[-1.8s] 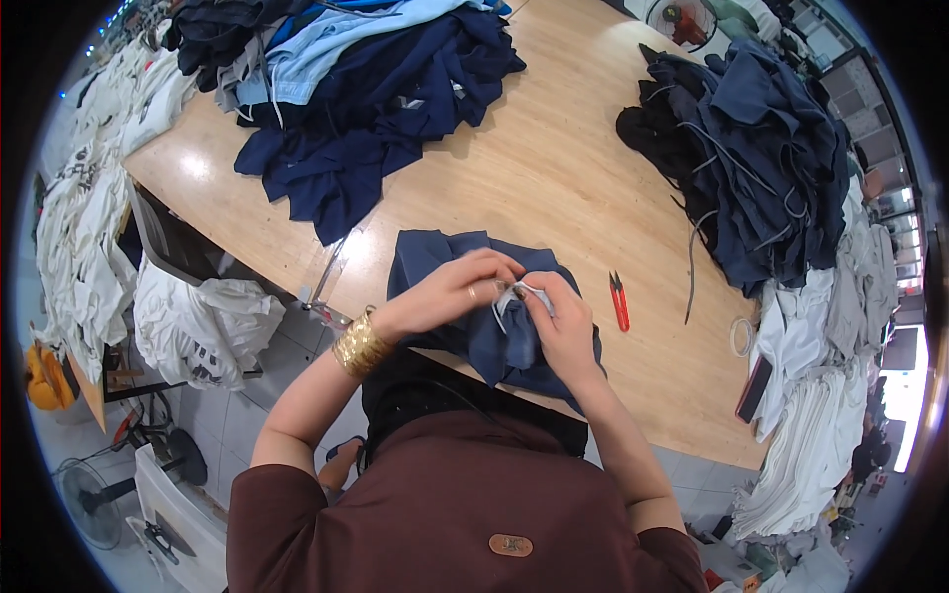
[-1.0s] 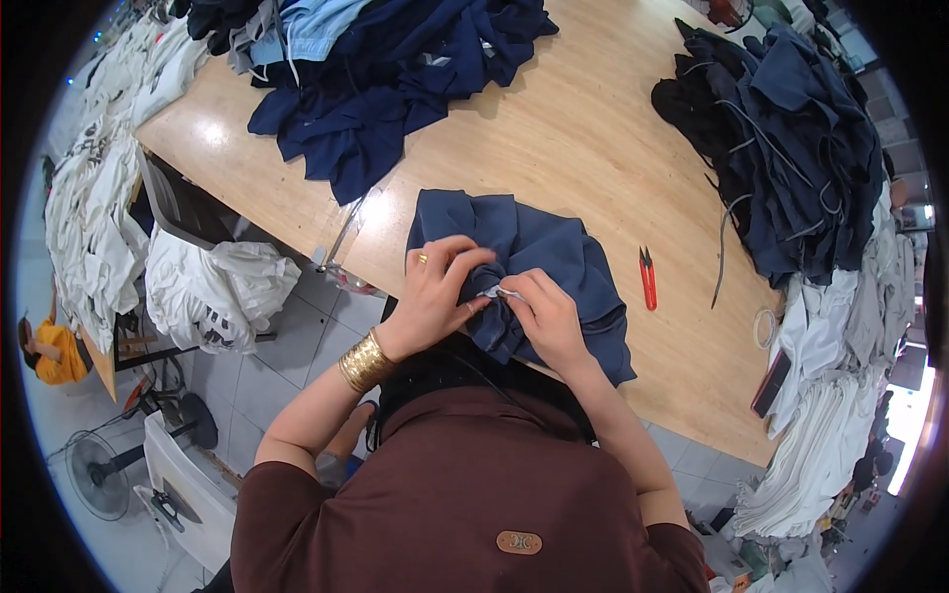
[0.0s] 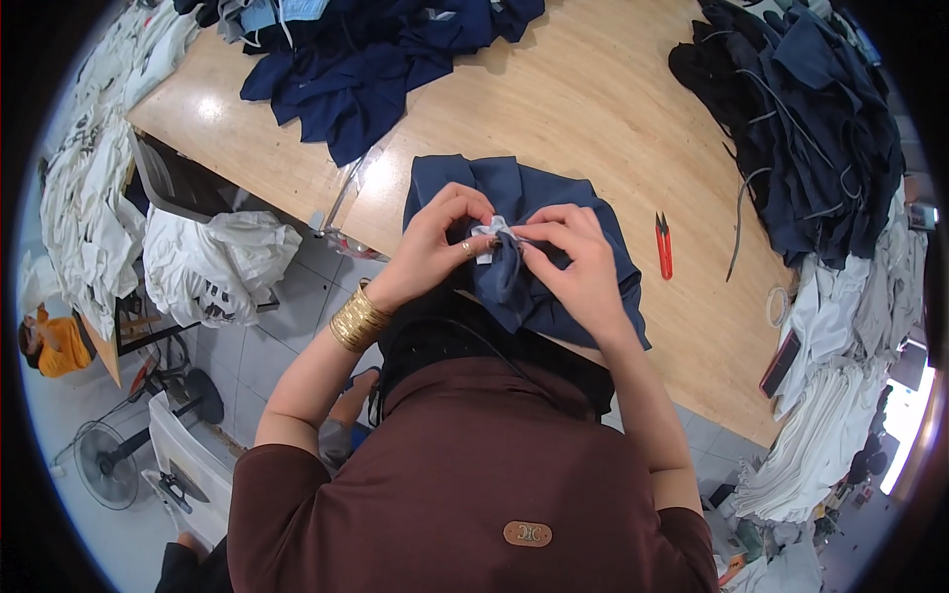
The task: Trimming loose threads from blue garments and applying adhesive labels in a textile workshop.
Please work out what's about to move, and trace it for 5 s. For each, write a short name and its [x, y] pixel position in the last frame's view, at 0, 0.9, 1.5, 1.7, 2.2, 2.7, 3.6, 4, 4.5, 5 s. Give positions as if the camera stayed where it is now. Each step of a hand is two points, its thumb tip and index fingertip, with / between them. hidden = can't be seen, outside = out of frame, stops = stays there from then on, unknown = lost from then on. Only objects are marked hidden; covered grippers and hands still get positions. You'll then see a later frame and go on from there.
white fabric strip: [494, 233] [513, 245] [533, 264] [542, 270] [538, 255] [546, 246] [540, 249] [543, 253] [568, 257] [574, 268]
left hand: [490, 244]/[487, 225] [513, 254]/[510, 231] [514, 264]/[516, 254] [519, 271]/[518, 263] [519, 265]/[501, 264] [525, 266]/[508, 270] [524, 272]/[503, 261] [536, 268]/[529, 249] [550, 251]/[551, 237] [533, 249]/[531, 242]
right hand: [530, 247]/[530, 234] [545, 257]/[549, 243] [543, 285]/[550, 280] [543, 297]/[554, 279] [556, 277]/[558, 260] [550, 268]/[560, 257] [564, 260]/[563, 244] [563, 272]/[566, 257] [575, 277]/[570, 272] [613, 295]/[628, 296]

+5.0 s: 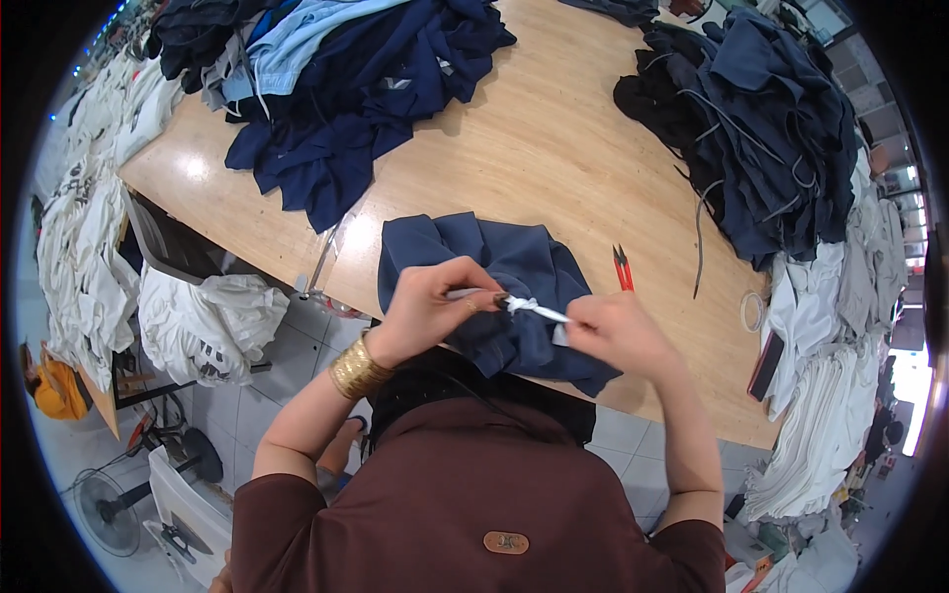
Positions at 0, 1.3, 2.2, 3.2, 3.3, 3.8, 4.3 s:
white fabric strip: [531, 308] [544, 283] [505, 248] [498, 334] [504, 331] [498, 341] [494, 340]
left hand: [490, 296]/[489, 289] [528, 321]/[522, 227] [536, 316]/[544, 262] [538, 292]/[541, 297] [541, 293]/[542, 299] [538, 327]/[536, 308] [539, 319]/[534, 305]
right hand: [571, 328]/[587, 327] [587, 211]/[596, 260] [589, 270]/[573, 262] [577, 298]/[585, 284] [580, 303]/[585, 291] [578, 310]/[584, 299] [573, 297]/[583, 288]

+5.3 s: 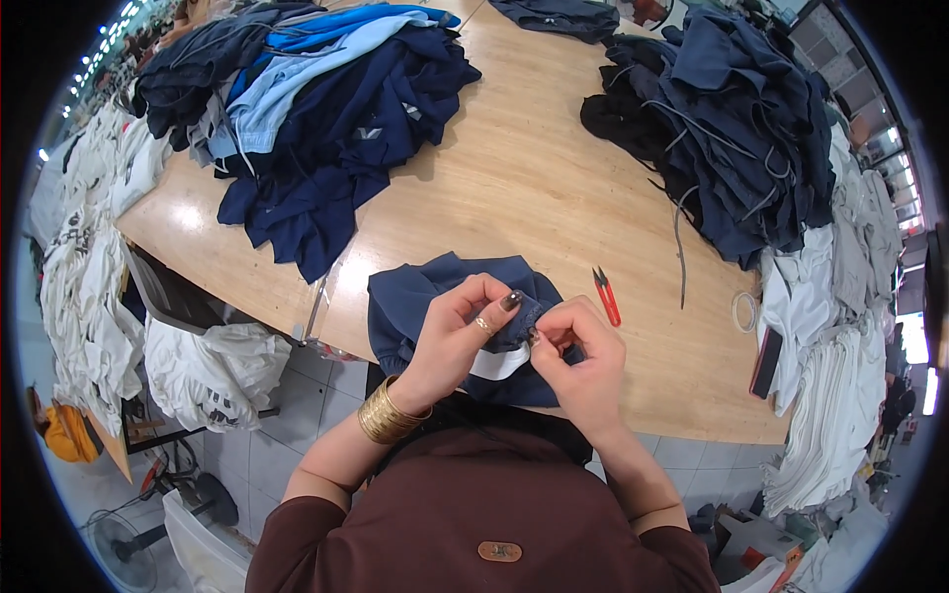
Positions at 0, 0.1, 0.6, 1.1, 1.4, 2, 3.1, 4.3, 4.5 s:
white fabric strip: [501, 363] [499, 364] [501, 357] [500, 350] [518, 328] [521, 336] [525, 349] [577, 314] [585, 309]
roll of white tape: [744, 311] [744, 311] [744, 311] [744, 311] [744, 311] [744, 311] [744, 311] [704, 314] [695, 319]
left hand: [510, 302]/[512, 310] [508, 298]/[513, 308] [505, 293]/[510, 306] [499, 284]/[500, 297] [494, 298]/[503, 278] [505, 307]/[514, 288] [522, 308]/[523, 302] [623, 327]/[653, 297] [648, 345]/[672, 324]
right hand: [536, 335]/[544, 334] [534, 336]/[541, 335] [534, 324]/[537, 326] [545, 329]/[550, 302] [571, 331]/[577, 300] [557, 315]/[559, 301] [541, 321]/[545, 318] [704, 322]/[699, 317] [697, 327]/[688, 323]

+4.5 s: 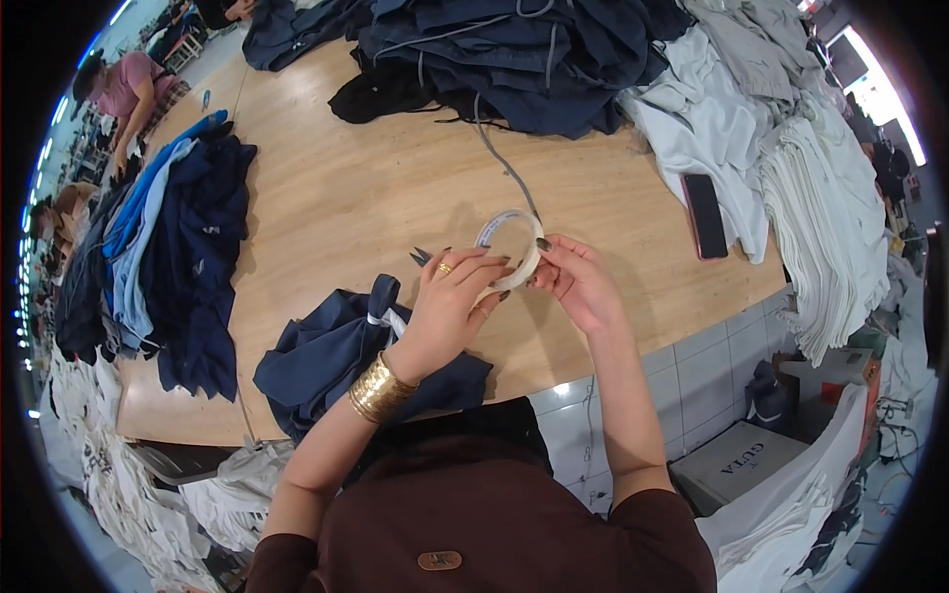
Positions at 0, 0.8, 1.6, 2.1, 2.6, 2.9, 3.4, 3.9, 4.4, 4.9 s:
roll of white tape: [509, 251] [507, 283] [496, 307] [448, 313] [460, 312] [433, 297] [403, 297] stops
left hand: [495, 300]/[505, 264] [489, 328]/[512, 307] [491, 348]/[502, 341] [458, 366]/[475, 342] [459, 366]/[479, 346] [452, 339]/[464, 314] [446, 334]/[441, 316] [448, 332]/[444, 315] [451, 344]/[446, 328] [444, 332]/[444, 309]
right hand: [547, 244]/[534, 247] [531, 263]/[528, 250] [519, 279]/[511, 263] [479, 275]/[470, 259] [482, 279]/[467, 258] [492, 269]/[481, 245] [458, 312]/[460, 304] [458, 308]/[462, 298] [472, 299]/[470, 289] [481, 297]/[490, 292]

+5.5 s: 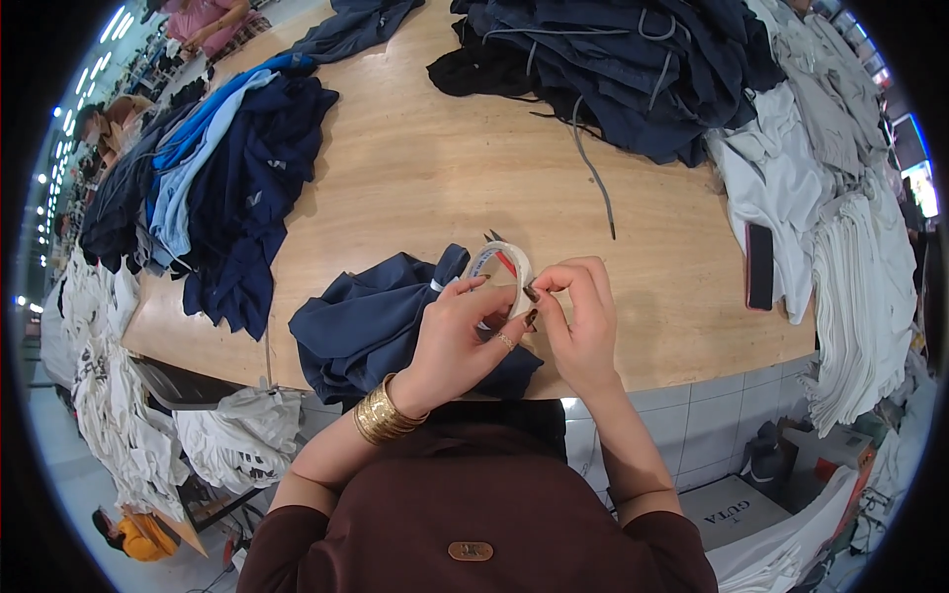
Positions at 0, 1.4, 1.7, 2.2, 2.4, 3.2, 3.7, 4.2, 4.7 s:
slate blue garment: [399, 326] [399, 326] [399, 326] [399, 326] [399, 326] [399, 326] [407, 333] [369, 340] [341, 346]
white fabric strip: [437, 286] [437, 286] [437, 286] [437, 286] [437, 286] [437, 286] [458, 314] [332, 364] [276, 409]
roll of white tape: [500, 280] [512, 286] [514, 283] [492, 273] [484, 268] [531, 287] [669, 205] stops
small piece of white tape: hidden hidden [543, 310] [548, 292] [535, 291] [574, 302] [589, 249] [439, 278] [371, 295]
left hand: [520, 325]/[522, 305] [513, 320]/[518, 312] [512, 308]/[512, 314] [517, 308]/[512, 305] [512, 302]/[509, 297] [532, 336]/[541, 318] [448, 254]/[445, 256] [349, 317]/[349, 316] [342, 340]/[344, 333]
right hand: [535, 293]/[543, 285] [546, 304]/[560, 301] [561, 319]/[571, 317] [534, 293]/[537, 258] [539, 288]/[542, 275] [576, 287]/[569, 281] [594, 255]/[587, 242] [447, 303]/[435, 265] [382, 360]/[376, 274]

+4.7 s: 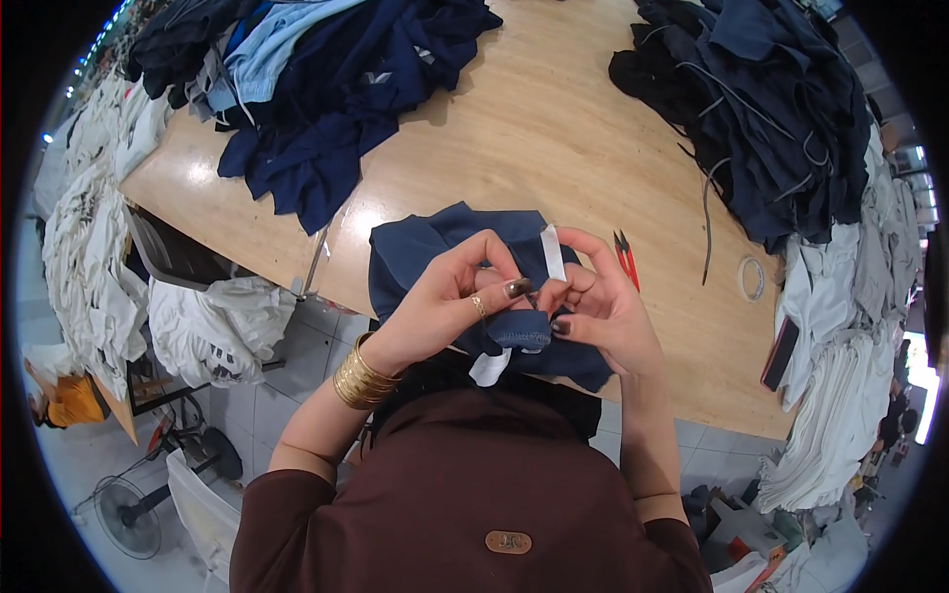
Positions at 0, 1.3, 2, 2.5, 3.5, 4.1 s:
slate blue garment: [482, 289] [493, 292] [493, 291] [494, 291] [500, 290] [505, 292]
white fabric strip: [491, 366] [544, 368] [561, 355] [572, 347] [558, 350] [555, 367]
small piece of white tape: [553, 252] [601, 304] [564, 312] stops
left hand: [511, 288]/[509, 280] [537, 310]/[555, 308] [552, 305]/[562, 296] [545, 330]/[574, 287] [546, 305]/[561, 290] [552, 310]/[575, 270]
right hand: [552, 326]/[553, 231] [609, 331]/[606, 289] [579, 320]/[608, 279] [596, 321]/[615, 283] [586, 316]/[599, 282] [586, 328]/[592, 293]

